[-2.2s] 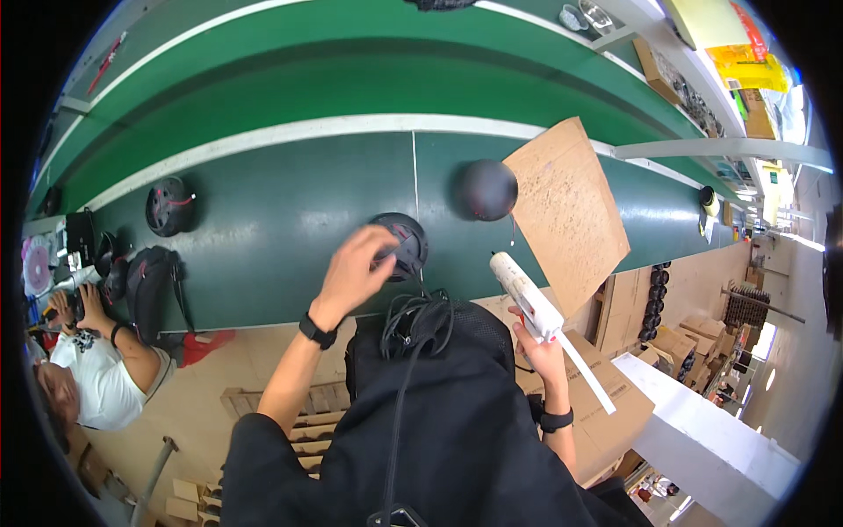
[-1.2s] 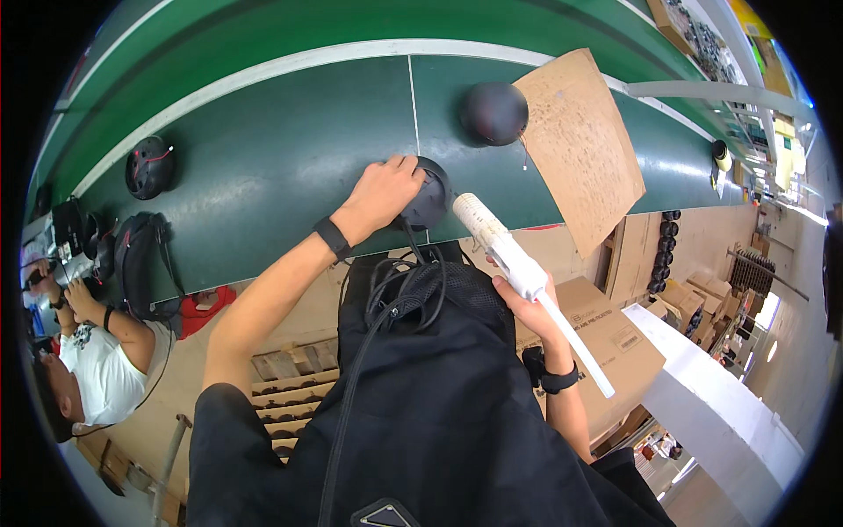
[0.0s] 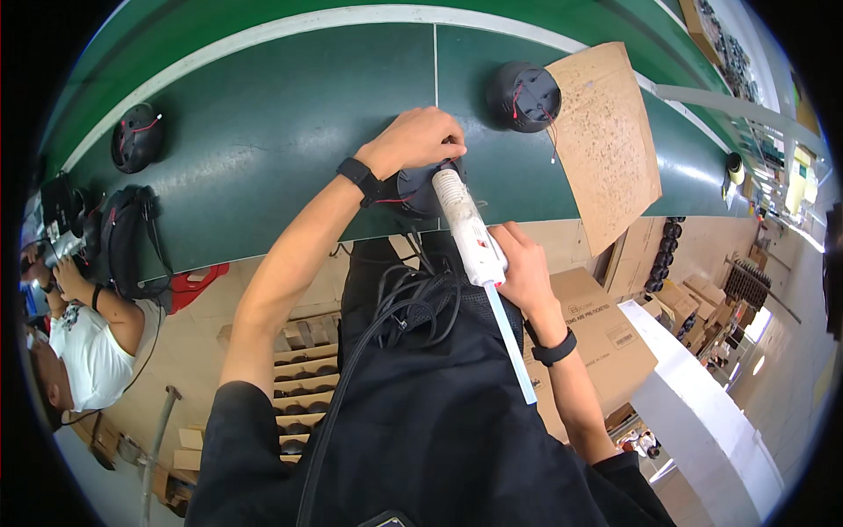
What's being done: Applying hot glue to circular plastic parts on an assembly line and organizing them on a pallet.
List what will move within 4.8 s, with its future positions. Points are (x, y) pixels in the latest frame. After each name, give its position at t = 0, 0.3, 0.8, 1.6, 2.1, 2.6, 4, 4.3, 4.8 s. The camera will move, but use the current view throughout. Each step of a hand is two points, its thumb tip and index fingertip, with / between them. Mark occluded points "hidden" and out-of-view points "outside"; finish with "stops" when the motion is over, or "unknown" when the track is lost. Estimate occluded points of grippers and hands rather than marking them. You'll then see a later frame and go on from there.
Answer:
white hot glue gun: (469, 231) (466, 229) (466, 230) (473, 229) (480, 233) (483, 247) stops
left hand: (459, 152)/(454, 148) (459, 152)/(452, 149) (459, 151)/(452, 150) (419, 172)/(417, 166) (401, 195)/(391, 178) (413, 166)/(412, 160) (428, 151)/(428, 146) (390, 169)/(390, 166) (385, 174)/(382, 172)
right hand: (482, 259)/(487, 236) (478, 262)/(488, 238) (473, 264)/(486, 245) (479, 263)/(491, 253) (483, 268)/(487, 240) (485, 266)/(490, 257) (484, 272)/(496, 263) stops

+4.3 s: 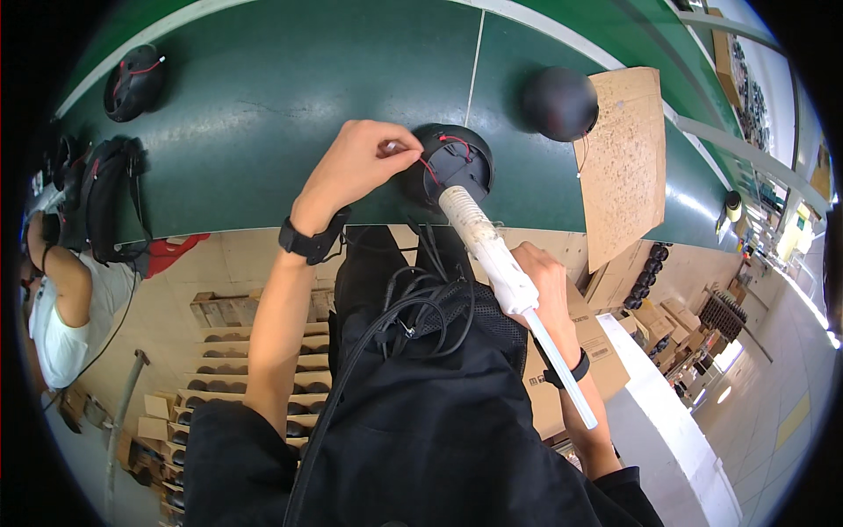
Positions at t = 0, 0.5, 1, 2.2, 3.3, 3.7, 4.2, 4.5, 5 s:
white hot glue gun: (490, 252) (492, 250) (492, 252) (487, 254) (501, 249) (563, 239) (504, 165) (479, 136) (428, 85)
round black plastic part: (450, 165) (450, 166) (452, 166) (452, 166) (450, 167) (457, 170) (376, 116) (322, 109) (266, 130)
left hand: (415, 153)/(414, 150) (408, 158)/(404, 155) (410, 154)/(405, 151) (442, 145)/(439, 142) (380, 160)/(398, 137) (447, 215)/(470, 133) (387, 164)/(348, 73) (349, 151)/(272, 96) (289, 162)/(222, 124)
right hand: (497, 279)/(509, 268) (497, 281)/(506, 267) (495, 284)/(506, 267) (492, 287)/(508, 274) (502, 273)/(509, 264) (553, 269)/(560, 244) (507, 181)/(510, 157) (483, 162)/(493, 135) (429, 139)/(447, 99)

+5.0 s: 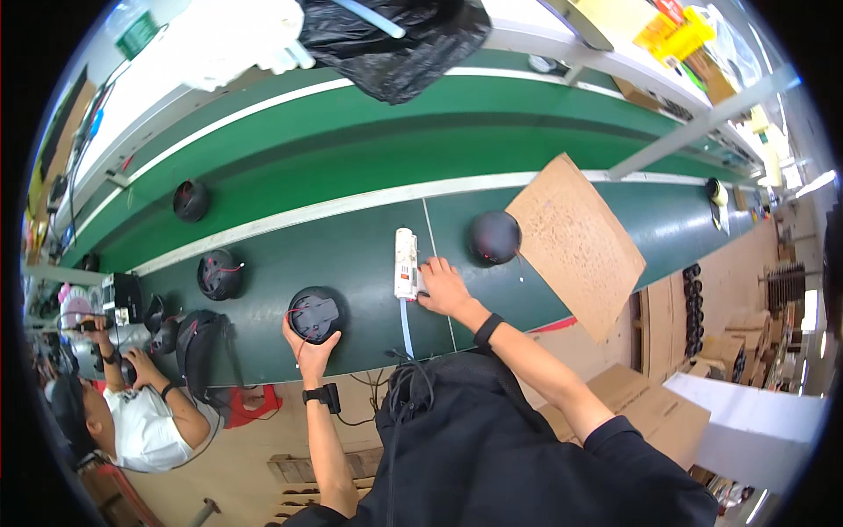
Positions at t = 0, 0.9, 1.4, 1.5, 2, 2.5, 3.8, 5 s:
round black plastic part: (495, 237) (484, 231) (477, 231) (488, 239) (624, 393) (640, 421) (669, 364) (685, 353)
round black plastic part: (317, 315) (315, 336) (296, 352) (295, 344) (429, 354) (610, 339) (671, 335) (674, 341)
left hand: (337, 334)/(288, 311) (336, 356)/(284, 333) (321, 354)/(278, 333) (316, 357)/(273, 341) (446, 369)/(406, 335) (610, 363)/(620, 322) (672, 343)/(678, 328) (644, 325)/(654, 311)
right hand: (424, 299)/(425, 269) (461, 246)/(484, 203) (459, 253)/(489, 210) (467, 264)/(501, 217) (601, 398)/(630, 382) (626, 422)/(639, 421) (655, 360)/(662, 367) (675, 352)/(680, 364)

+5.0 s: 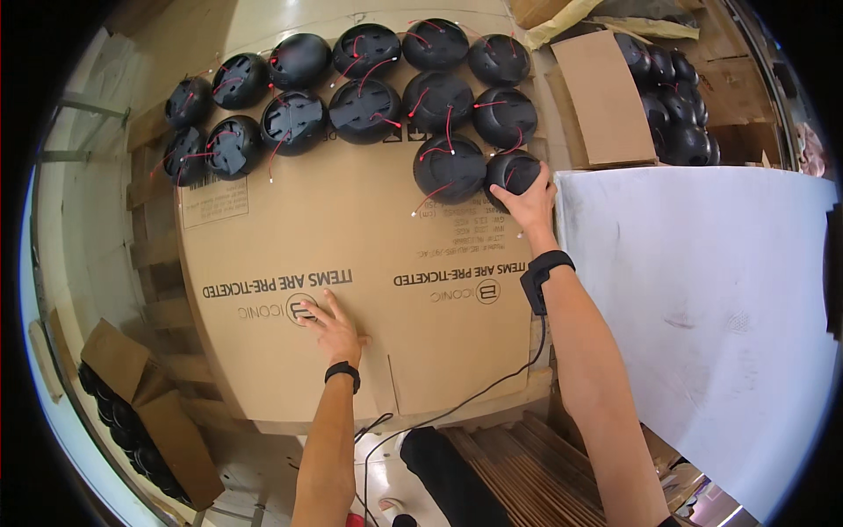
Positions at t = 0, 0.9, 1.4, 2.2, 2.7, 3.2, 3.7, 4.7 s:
round black plastic part: (514, 179) (578, 186) hidden hidden hidden hidden hidden hidden
left hand: (364, 344)/(324, 291) outside/(401, 521) outside outside outside outside outside outside
right hand: (493, 190)/(546, 161) (482, 504)/(483, 496) outside outside outside outside outside outside

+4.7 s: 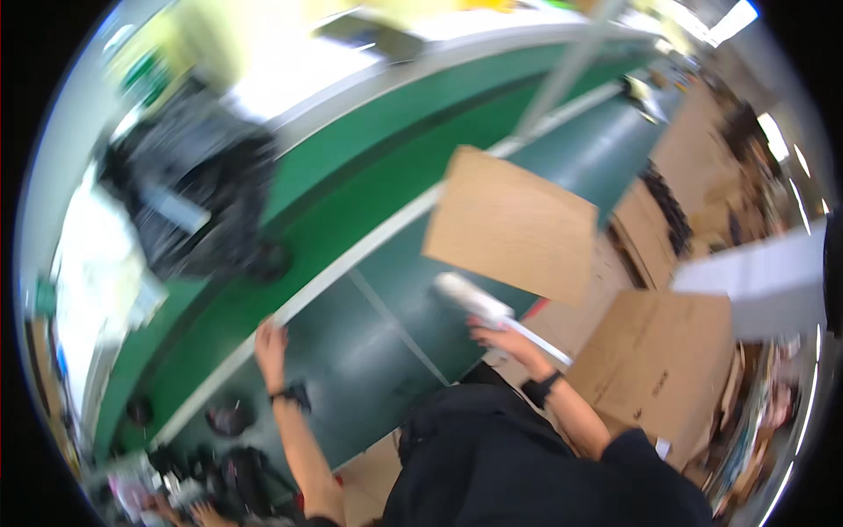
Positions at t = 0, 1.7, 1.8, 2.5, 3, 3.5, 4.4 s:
white hot glue gun: (477, 302) (469, 366) (470, 368) (458, 384) (456, 384) (458, 383) (472, 367)
round black plastic part: (267, 260) (267, 260) (267, 260) (422, 373) stops
left hand: (279, 325)/(278, 319) (379, 389)/(378, 380) (380, 390)/(379, 382) (407, 351)/(405, 351) (408, 348)/(405, 347) (402, 366)/(400, 363) (423, 388)/(396, 380)
right hand: (474, 334)/(469, 323) (483, 378)/(477, 370) (484, 380)/(478, 372) (475, 390)/(474, 379) (474, 387)/(474, 376) (474, 387)/(477, 378) (487, 373)/(486, 365)

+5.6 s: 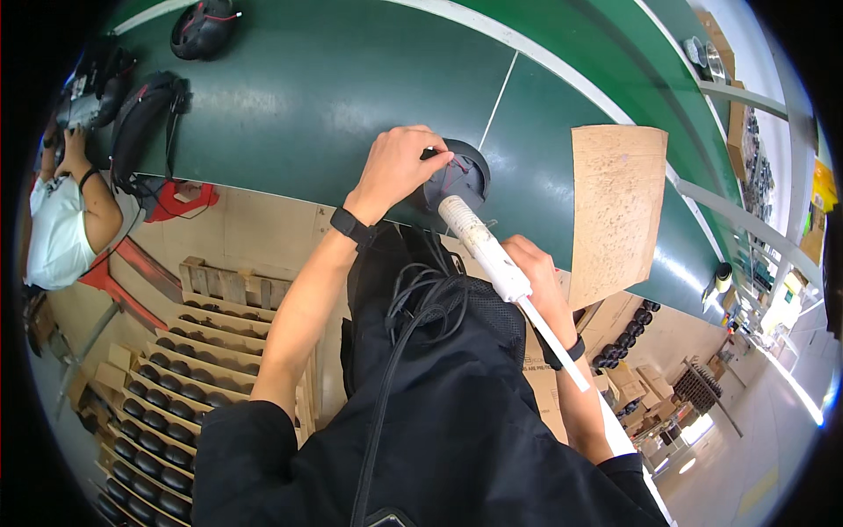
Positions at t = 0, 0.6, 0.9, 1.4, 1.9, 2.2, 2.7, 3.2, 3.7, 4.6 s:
white hot glue gun: (486, 249) (482, 249) (485, 248) (489, 255) (484, 257) (484, 255) (488, 257) (494, 257) (532, 247) (535, 276)
round black plastic part: (454, 178) (456, 177) (456, 178) (452, 178) (453, 178) (453, 176) (447, 177) (448, 178) (448, 184) (540, 136)
left hand: (447, 154)/(439, 150) (449, 156)/(442, 150) (448, 156)/(441, 150) (437, 162)/(431, 157) (440, 165)/(434, 159) (440, 161)/(433, 156) (412, 181)/(407, 177) (402, 200)/(403, 190) (422, 216)/(442, 148) outside
right hand: (496, 275)/(500, 258) (495, 275)/(502, 261) (499, 279)/(506, 265) (497, 280)/(499, 257) (497, 277)/(506, 269) (497, 277)/(503, 266) (500, 279)/(506, 270) (499, 279)/(504, 268) (522, 272)/(531, 259) (518, 293)/(527, 288)

